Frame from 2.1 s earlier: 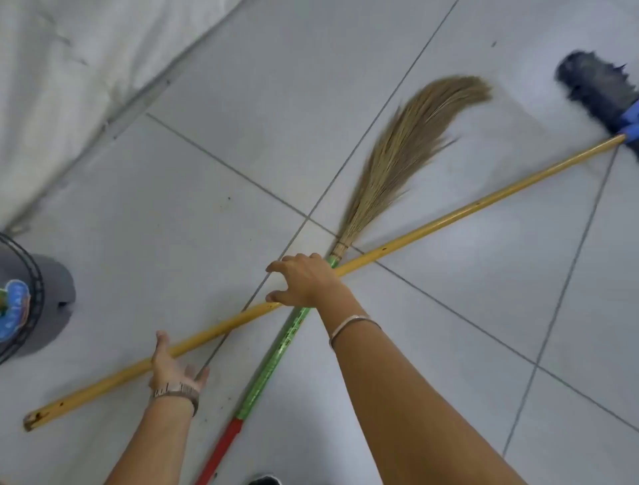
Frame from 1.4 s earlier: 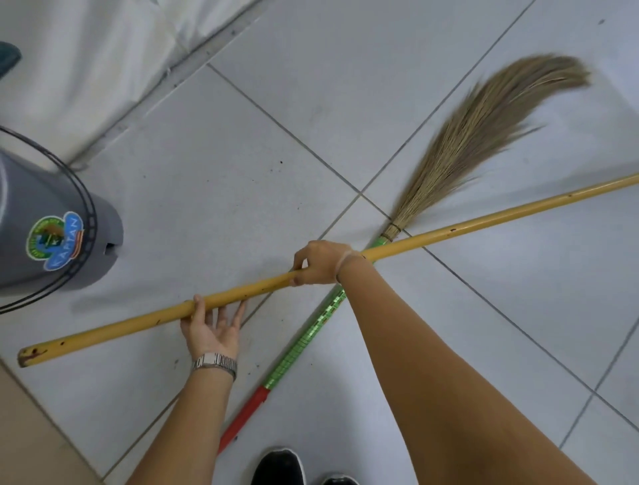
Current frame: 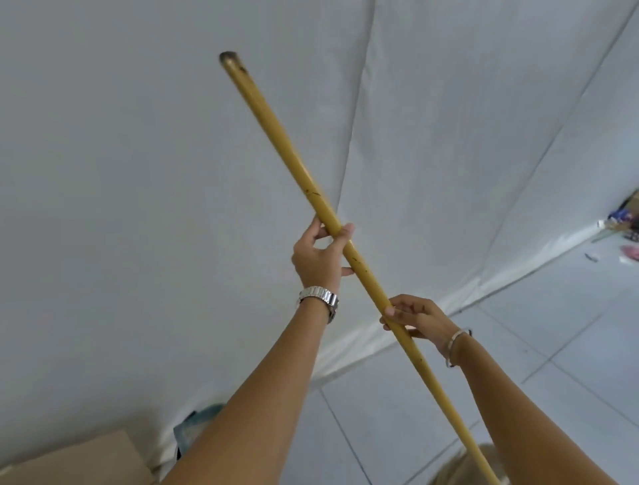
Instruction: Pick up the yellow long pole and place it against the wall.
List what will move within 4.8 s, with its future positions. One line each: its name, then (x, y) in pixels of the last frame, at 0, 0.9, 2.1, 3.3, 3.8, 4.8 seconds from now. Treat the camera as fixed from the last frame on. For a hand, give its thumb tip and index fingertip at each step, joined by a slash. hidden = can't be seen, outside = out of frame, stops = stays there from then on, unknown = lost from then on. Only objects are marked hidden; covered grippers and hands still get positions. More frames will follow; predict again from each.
yellow-pole mop with blue head: (424, 372) (527, 342) hidden outside outside outside
right hand: (384, 313)/(381, 313) outside/(580, 102) unknown

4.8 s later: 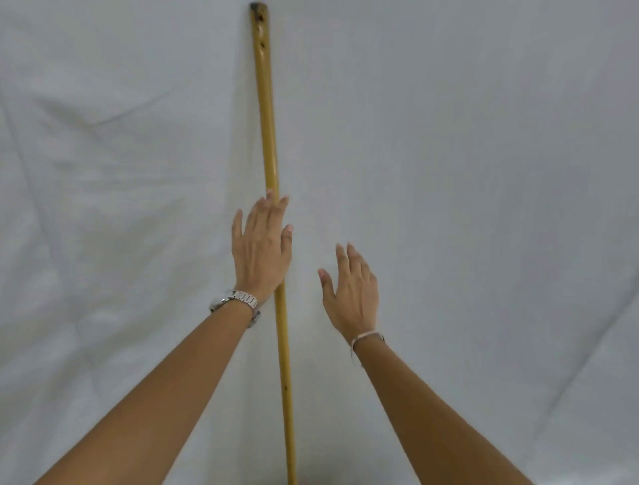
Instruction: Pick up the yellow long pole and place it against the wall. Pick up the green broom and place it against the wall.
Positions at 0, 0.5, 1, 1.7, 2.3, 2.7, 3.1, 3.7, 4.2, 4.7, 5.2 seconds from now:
left hand: (286, 224)/(280, 194) (450, 335)/(433, 298) outside outside outside outside outside outside outside outside (486, 222)/(446, 165)
right hand: (324, 267)/(341, 243) (499, 353)/(512, 322) outside outside outside outside outside outside outside outside (394, 461)/(402, 429)

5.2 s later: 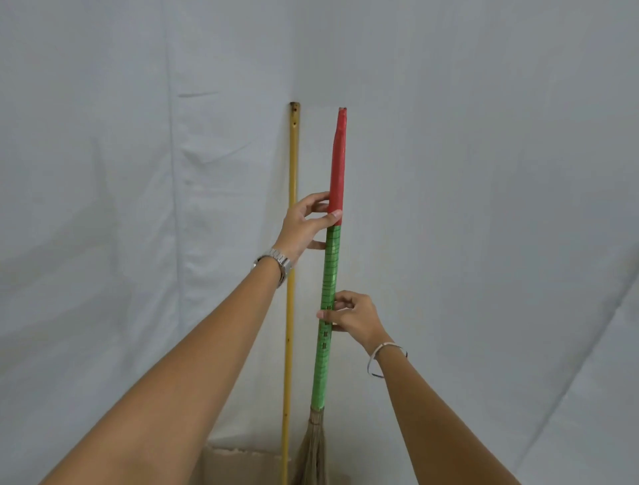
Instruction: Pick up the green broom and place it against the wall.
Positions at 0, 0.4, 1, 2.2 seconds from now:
grass broom with green and red handle: (318, 395) (228, 388) (208, 385) (219, 400)
left hand: (340, 213)/(334, 194) (262, 234)/(263, 217) (224, 281)/(225, 266) (223, 337)/(214, 329)
right hand: (316, 318)/(323, 307) (249, 325)/(257, 317) (213, 351)/(223, 348) (219, 390)/(229, 373)

